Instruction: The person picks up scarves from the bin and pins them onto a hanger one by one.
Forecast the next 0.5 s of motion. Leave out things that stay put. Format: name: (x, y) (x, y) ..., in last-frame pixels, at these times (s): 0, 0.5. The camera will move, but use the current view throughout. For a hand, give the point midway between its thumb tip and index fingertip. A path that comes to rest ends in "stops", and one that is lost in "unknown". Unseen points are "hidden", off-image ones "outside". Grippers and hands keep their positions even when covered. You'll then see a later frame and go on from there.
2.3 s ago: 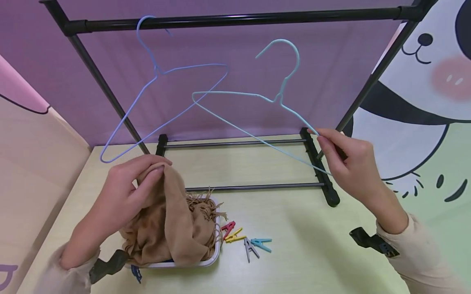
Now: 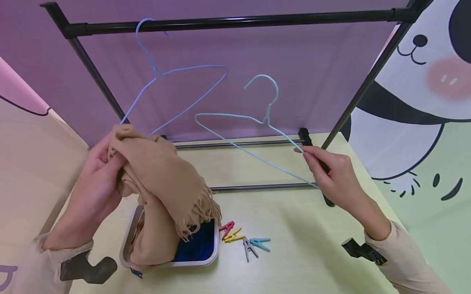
tan fringed scarf: (163, 192) (160, 159)
left hand: (150, 140) (125, 79)

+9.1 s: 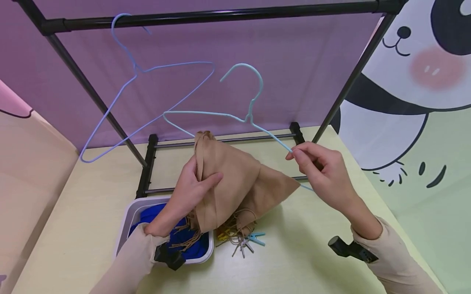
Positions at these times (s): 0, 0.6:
mint green wire hanger: (249, 123) (258, 88)
tan fringed scarf: (235, 181) (236, 157)
left hand: (229, 162) (223, 119)
right hand: (298, 157) (312, 134)

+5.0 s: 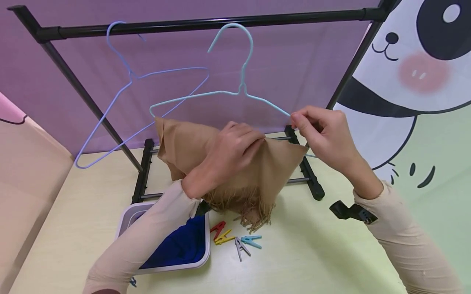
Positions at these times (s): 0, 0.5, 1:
mint green wire hanger: (242, 94) (246, 91) (231, 109)
tan fringed scarf: (232, 169) (241, 172) (239, 176)
left hand: (272, 140) (272, 145) (258, 148)
right hand: (300, 124) (301, 124) (302, 137)

